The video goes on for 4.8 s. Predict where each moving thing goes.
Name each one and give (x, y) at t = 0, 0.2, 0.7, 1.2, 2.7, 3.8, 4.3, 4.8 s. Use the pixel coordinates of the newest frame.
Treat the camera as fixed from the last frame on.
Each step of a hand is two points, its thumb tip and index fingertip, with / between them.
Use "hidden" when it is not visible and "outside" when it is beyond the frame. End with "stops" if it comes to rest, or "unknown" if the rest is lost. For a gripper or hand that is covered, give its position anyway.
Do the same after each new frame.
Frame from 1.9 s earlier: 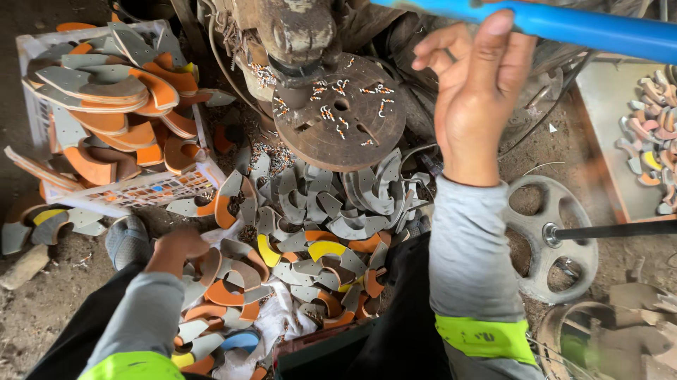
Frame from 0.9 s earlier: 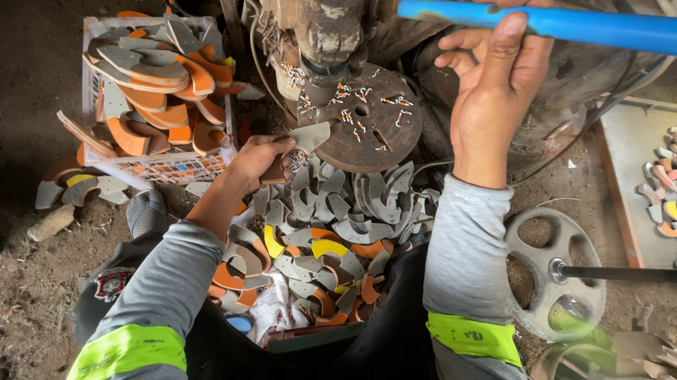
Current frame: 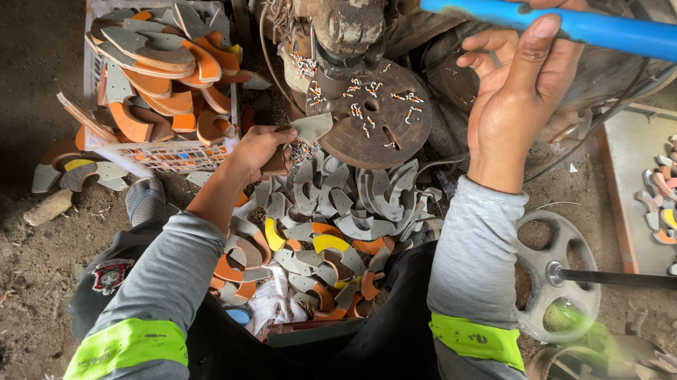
blue drill press lever handle: (561, 24) (561, 26) (551, 71) (454, 111) (572, 44) (450, 108) (444, 109) hidden
curved gray and brown piece: (295, 133) (295, 134) (296, 133) (300, 132) (312, 123) (312, 123) (318, 124) (305, 112)
left hand: (295, 132)/(294, 141) (296, 133)/(295, 141) (297, 133)/(295, 142) (297, 134)/(295, 142) (309, 123)/(310, 130) (311, 124)/(310, 131) (314, 125)/(314, 133) (303, 113)/(306, 118)
right hand: (547, 32)/outside (548, 34)/(559, 2) (531, 52)/(517, 50) (474, 115)/(458, 113) (546, 35)/(540, 12) (473, 124)/(459, 123) (465, 121)/(456, 118) outside

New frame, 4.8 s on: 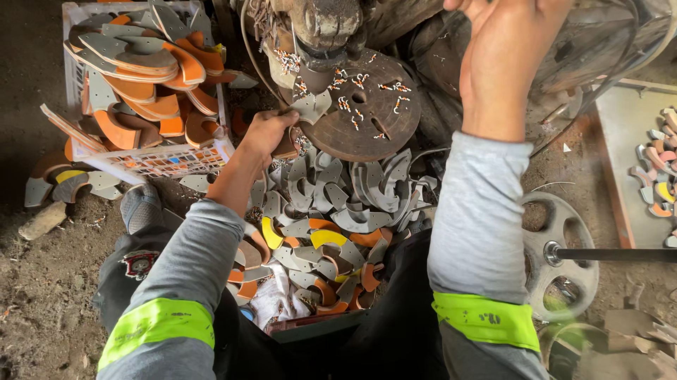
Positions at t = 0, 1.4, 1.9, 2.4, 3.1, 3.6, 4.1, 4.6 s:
blue drill press lever handle: hidden (493, 88) (426, 100) (472, 78) (556, 37) (572, 38) (590, 45) (609, 52)
curved gray and brown piece: (298, 112) (303, 111) (312, 111) (303, 152) (197, 189) (170, 131) (185, 168) (222, 208)
left hand: (296, 113)/(299, 118) (300, 112)/(302, 120) (303, 112)/(304, 116) (296, 152)/(300, 154) (208, 174)/(213, 171) (169, 149)/(169, 136) (257, 226)/(254, 214) (281, 241)/(253, 233)
right hand: outside (489, 71)/(474, 76) (448, 110)/(437, 106) outside (519, 40)/(527, 15) (521, 39)/(527, 15) (528, 39)/(540, 22) (523, 40)/(528, 30)

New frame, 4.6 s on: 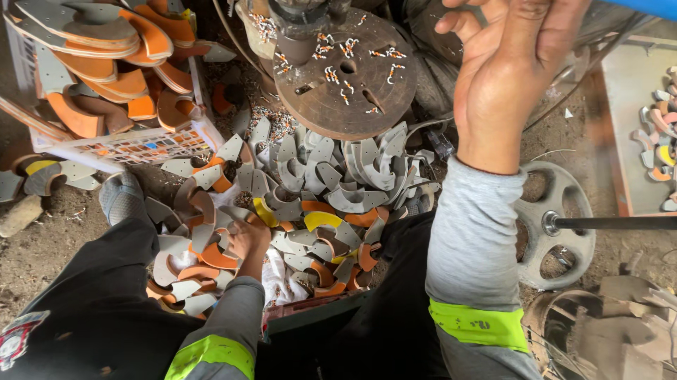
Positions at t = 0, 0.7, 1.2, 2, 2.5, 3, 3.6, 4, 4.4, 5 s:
blue drill press lever handle: (645, 5) (657, 10) outside outside outside outside (574, 7) (481, 64) (406, 70) outside
curved gray and orange piece: (243, 217) (242, 228) (263, 163) (267, 118) (260, 112) (259, 110) (259, 110) (261, 111) (262, 106) (271, 105)
left hand: (267, 227)/(237, 221) (261, 217)/(256, 219) (263, 164)/(265, 170) (263, 112)/(261, 126) (257, 107)/(258, 120) (255, 106)/(256, 120) (257, 106)/(256, 120) (258, 108)/(254, 124) (261, 110)/(260, 122) (267, 105)/(270, 114)
right hand: outside outside outside outside outside outside outside (501, 52)/(478, 56) (436, 99)/(420, 82) outside

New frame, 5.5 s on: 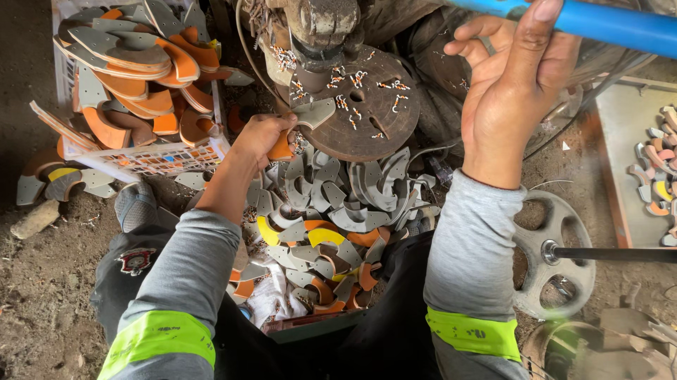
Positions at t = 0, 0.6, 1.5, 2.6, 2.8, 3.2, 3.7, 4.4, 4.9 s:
blue drill press lever handle: (577, 19) (473, 89) hidden hidden hidden (644, 74) (621, 53) (581, 22) (580, 18)
curved gray and orange piece: (297, 118) (300, 118) (308, 192) (329, 214) stops
curved two-tone gray piece: hidden hidden hidden (245, 238) (248, 231) (261, 234) (287, 182) (287, 130) (286, 129)
left hand: (296, 116)/(296, 127) (297, 116)/(298, 127) (306, 186)/(309, 189) (256, 266)/(251, 251) (263, 243)/(247, 224) (265, 239)/(248, 233) (287, 175)/(287, 184) (287, 124)/(287, 140) (285, 122)/(285, 139)
right hand: (544, 21)/outside (490, 90)/(471, 96) (529, 5)/outside (503, 56)/(508, 66) (503, 55)/(505, 62) (513, 44)/(511, 40) (520, 33)/(509, 24) (533, 24)/(528, 10) (537, 23)/outside

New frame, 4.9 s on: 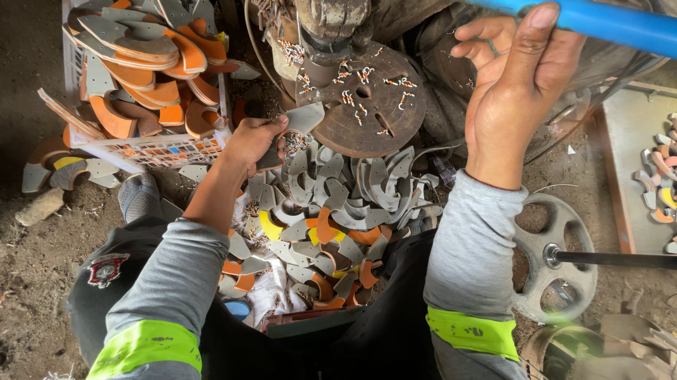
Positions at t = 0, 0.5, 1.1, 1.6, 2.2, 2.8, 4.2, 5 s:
blue drill press lever handle: (587, 17) (584, 20) (571, 40) (561, 51) (559, 60) (429, 93) (591, 20) (484, 94)
curved two-tone gray piece: (288, 123) (288, 123) (289, 125) (289, 125) (289, 126) (292, 125) (305, 116) (306, 117)
left hand: (287, 117)/(286, 134) (287, 117)/(286, 134) (289, 117)/(285, 136) (290, 119)/(285, 138) (290, 118)/(286, 135) (293, 121)/(290, 137) (304, 115)/(304, 126) (306, 117)/(305, 128)
right hand: (543, 21)/outside (544, 23)/outside (541, 40)/(547, 9) (538, 43)/(525, 29) (533, 47)/(524, 32) (457, 118)/(442, 113) (553, 22)/outside (506, 87)/(490, 90)

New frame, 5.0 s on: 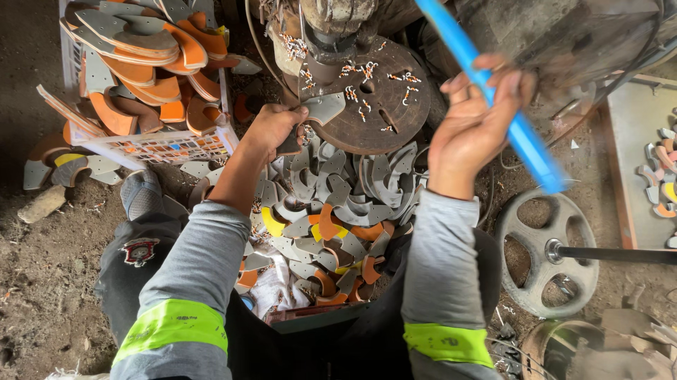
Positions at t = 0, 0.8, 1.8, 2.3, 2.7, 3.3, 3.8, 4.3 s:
blue drill press lever handle: (490, 87) hidden (597, 15) (526, 82) (426, 85) (597, 43) (586, 29) (580, 24)
curved two-tone gray piece: (307, 112) (301, 104) (305, 100) (305, 101) (308, 102) (305, 179) (281, 194) (267, 205)
left hand: (307, 111)/(306, 123) (301, 104)/(302, 115) (303, 98)/(306, 107) (303, 97)/(306, 109) (308, 99)/(308, 108) (302, 180)/(300, 179) (268, 189)/(275, 185) (257, 203)/(260, 202)
right hand: (512, 80)/(495, 83) outside (552, 13)/(547, 6) (517, 64)/(507, 57) (445, 110)/(443, 104) (537, 28)/(541, 14) (538, 21)/outside (540, 23)/outside

